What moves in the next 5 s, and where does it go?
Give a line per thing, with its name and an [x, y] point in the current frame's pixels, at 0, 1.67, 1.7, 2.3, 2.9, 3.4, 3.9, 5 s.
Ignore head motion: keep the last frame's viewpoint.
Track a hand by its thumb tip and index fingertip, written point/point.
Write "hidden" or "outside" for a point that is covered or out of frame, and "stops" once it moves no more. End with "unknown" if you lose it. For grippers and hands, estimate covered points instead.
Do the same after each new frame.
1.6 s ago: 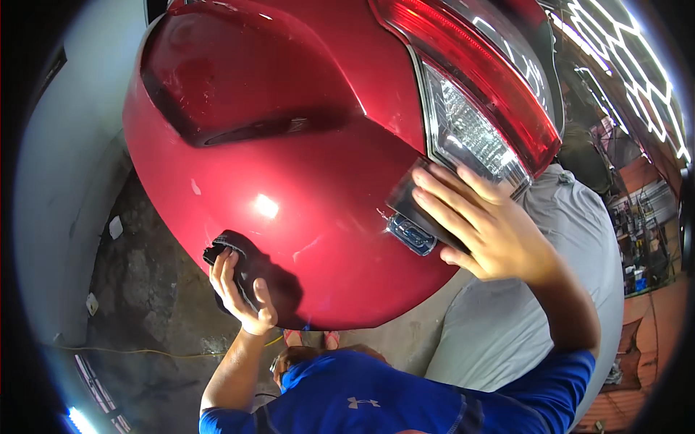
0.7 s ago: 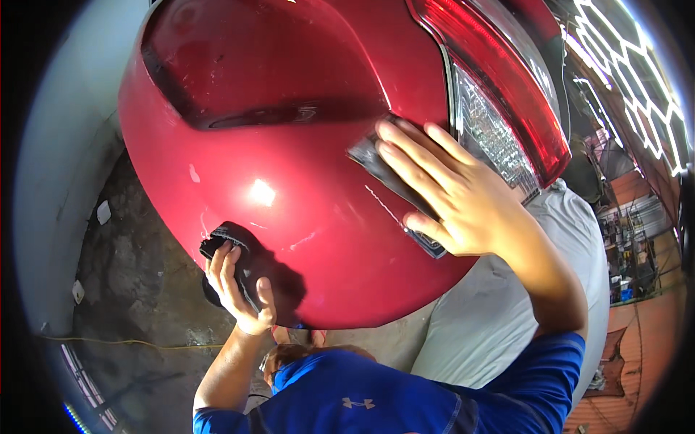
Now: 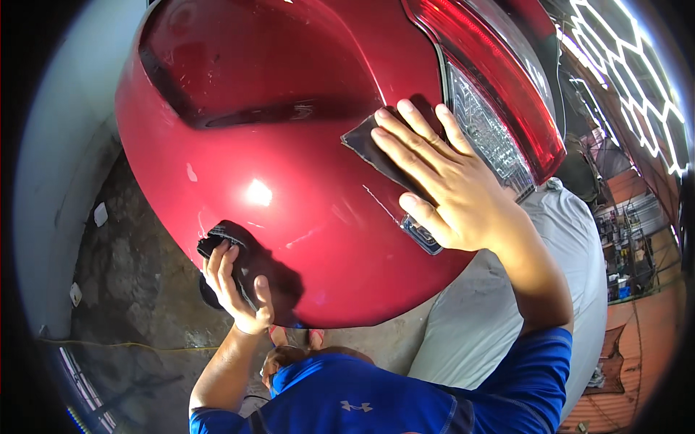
dark gray cloth: [225, 245] [478, 222] [467, 227] [253, 243] [257, 241] [259, 239] [254, 244] [204, 168]
sanding block with dark sandpaper: [389, 150] [551, 253] [540, 255] [438, 211] [423, 190] [403, 172] [449, 225] [318, 283]
left hand: [260, 278]/[229, 251] [459, 277]/[477, 249] [447, 282]/[470, 255] [280, 275]/[257, 244] [280, 277]/[258, 244] [282, 276]/[259, 244] [284, 279]/[260, 247] [236, 181]/[210, 151]
right hand: [412, 207]/[385, 140] [549, 279]/[539, 229] [527, 271]/[527, 223] [446, 257]/[436, 202] [438, 237]/[421, 180] [423, 227]/[406, 171] [443, 260]/[431, 209] [317, 319]/[307, 268]

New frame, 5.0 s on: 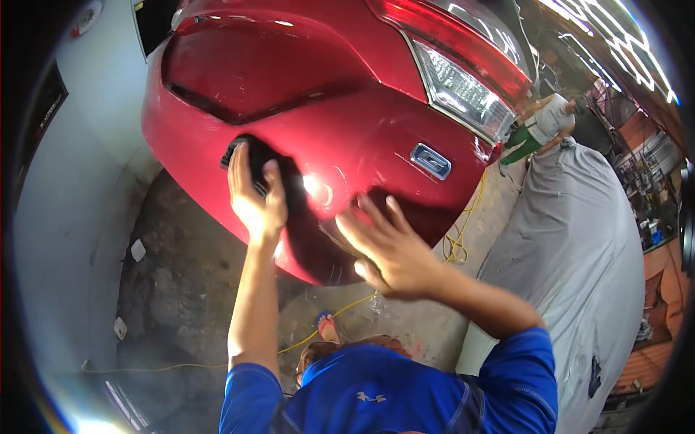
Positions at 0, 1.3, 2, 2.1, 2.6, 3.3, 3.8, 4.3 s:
dark gray cloth: [248, 158] [235, 211] [188, 230] [178, 210] [164, 98] [171, 102] [266, 147] [242, 116]
sanding block with dark sandpaper: [353, 237] [442, 263] [353, 212] [341, 205] [357, 258] [226, 142] [216, 207] [341, 237]
left hand: [275, 165]/[251, 146] [238, 220]/[231, 208] [192, 245]/[198, 223] [188, 229]/[188, 198] [178, 107]/[169, 81] [178, 116]/[177, 92] [265, 147]/[274, 127] [240, 123]/[244, 103]
right hand: [356, 272]/[341, 223] [416, 265]/[446, 240] [299, 215]/[331, 198] [332, 208]/[372, 199] [336, 255]/[381, 272] [225, 144]/[256, 146] [192, 205]/[220, 206] [318, 210]/[352, 233]

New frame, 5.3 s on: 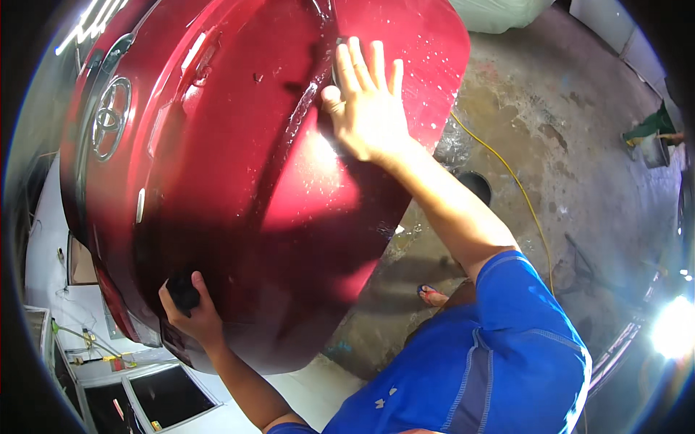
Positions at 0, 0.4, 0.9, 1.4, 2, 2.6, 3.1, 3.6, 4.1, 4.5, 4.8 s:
dark gray cloth: [184, 292] [182, 300] [181, 303] [179, 302] [156, 324] [206, 371] [207, 377] [205, 373] [224, 350] [320, 269] [385, 103]
sanding block with dark sandpaper: [345, 74] [437, 53] [286, 160] [279, 151] [270, 220] [213, 320] [254, 285] [253, 283] [292, 284] [381, 200] [427, 212]
left hand: [192, 277]/[177, 283] [191, 283]/[176, 289] [190, 284]/[174, 290] [191, 287]/[172, 285] [154, 311]/[147, 306] [209, 360]/[193, 367] [207, 365]/[195, 372] [205, 361]/[194, 369] [252, 342]/[219, 337] [340, 280]/[333, 270] [373, 110]/[359, 96]
right hand: [314, 122]/[331, 72] [407, 81]/[431, 43] [321, 203]/[301, 154] [307, 166]/[302, 115] [284, 267]/[270, 231] [239, 347]/[212, 321] [265, 315]/[247, 286] [262, 321]/[240, 290] [306, 307]/[294, 280] [379, 225]/[395, 185] [412, 253]/[431, 215]

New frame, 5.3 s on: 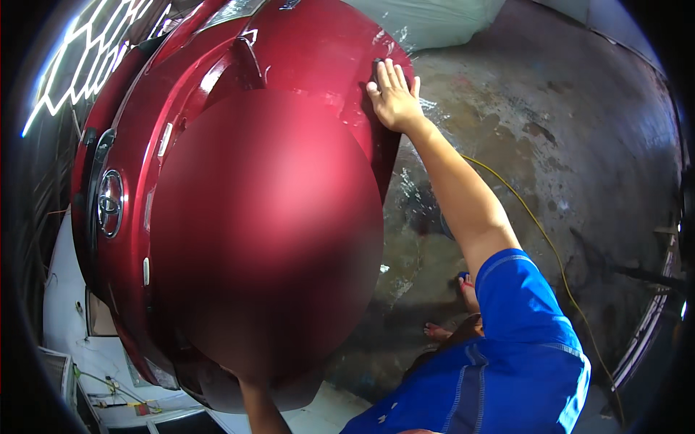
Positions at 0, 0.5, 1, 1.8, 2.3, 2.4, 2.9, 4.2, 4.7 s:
dark gray cloth: [288, 279] [260, 370] [270, 368] [292, 316] [292, 290] [297, 278] [320, 179] hidden [489, 264]
sanding block with dark sandpaper: [380, 72] [358, 49] [297, 60] [270, 89] [257, 40] [267, 97] [308, 102] [546, 277] [536, 262]
left hand: [257, 331]/[241, 330] [265, 363]/[253, 368] [279, 356]/[265, 361] [319, 308]/[298, 308] [329, 292]/[313, 283] [333, 281]/[318, 271] [352, 175]/[325, 153] [460, 233]/[453, 226] [497, 266]/[488, 260]
right hand: [366, 98]/[381, 73] [337, 83]/[349, 56] [295, 95]/[300, 64] [263, 99]/[261, 65] [259, 67]/[257, 43] [276, 122]/[267, 89] [321, 132]/[306, 97] [538, 263]/[536, 267] [542, 255]/[539, 258]

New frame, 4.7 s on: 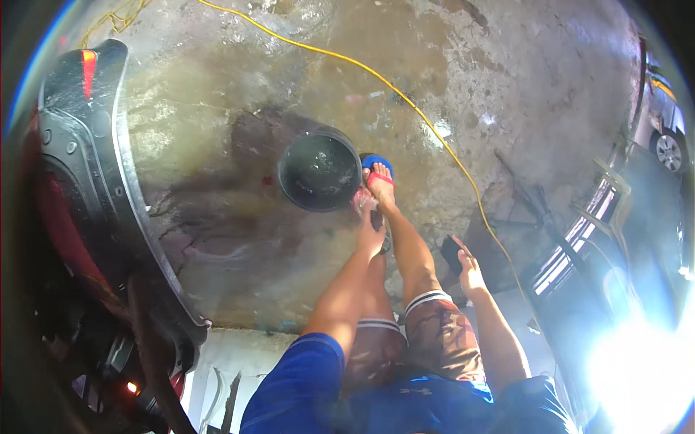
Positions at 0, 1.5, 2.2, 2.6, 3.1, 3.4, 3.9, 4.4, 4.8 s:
dark gray cloth: [376, 220] hidden hidden outside [281, 360] [290, 241] [317, 181] [336, 204] [337, 255]
sanding block with dark sandpaper: [452, 254] [463, 203] [462, 174] [467, 245] [441, 247] [402, 249] [338, 195] [362, 203] [381, 210]
right hand: [463, 252]/[455, 240] [471, 190]/[462, 197] [475, 165]/[461, 156] [472, 237]/[467, 233] [448, 252]/[445, 234] [406, 251]/[401, 237] [343, 219]/[347, 211] [352, 174]/[353, 178] [381, 208]/[373, 192]

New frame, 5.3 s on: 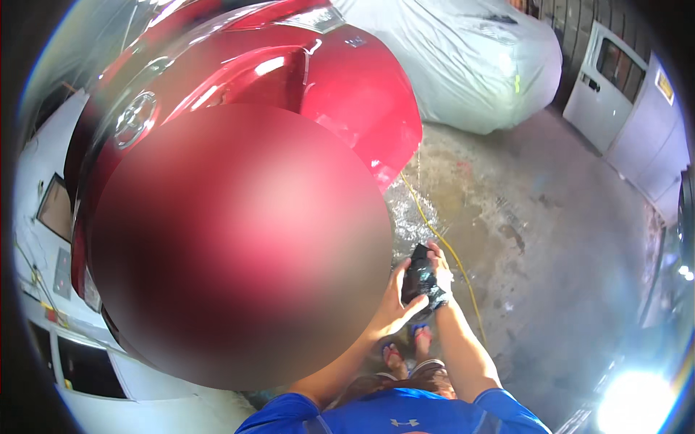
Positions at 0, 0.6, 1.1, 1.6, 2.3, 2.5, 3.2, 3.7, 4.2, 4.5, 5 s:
dark gray cloth: [419, 280] [190, 303] [332, 148] [367, 160] [176, 350] [174, 353] [178, 358] [181, 359] [134, 333] [132, 332] [149, 313]
sanding block with dark sandpaper: [437, 266] [475, 328] [472, 353] [460, 327] [274, 304] [254, 328] [215, 317] [189, 307] [143, 302] [136, 312] [183, 313]
left hand: [427, 302]/[407, 264] [210, 312]/[183, 305] [358, 181]/[357, 155] [374, 195]/[384, 172] [198, 361]/[171, 354] [195, 362]/[167, 355] [200, 352]/[167, 351] [205, 362]/[169, 354] [147, 337]/[126, 328] [140, 335]/[124, 327] [171, 338]/[152, 328]
right hand: [425, 255]/[424, 244] [479, 317]/[477, 321] [479, 343]/[475, 346] [463, 321]/[463, 321] [270, 323]/[277, 301] [254, 340]/[260, 318] [321, 220]/[342, 198] [198, 323]/[192, 296] [155, 326]/[138, 303] [150, 335]/[131, 312] [185, 320]/[176, 297]

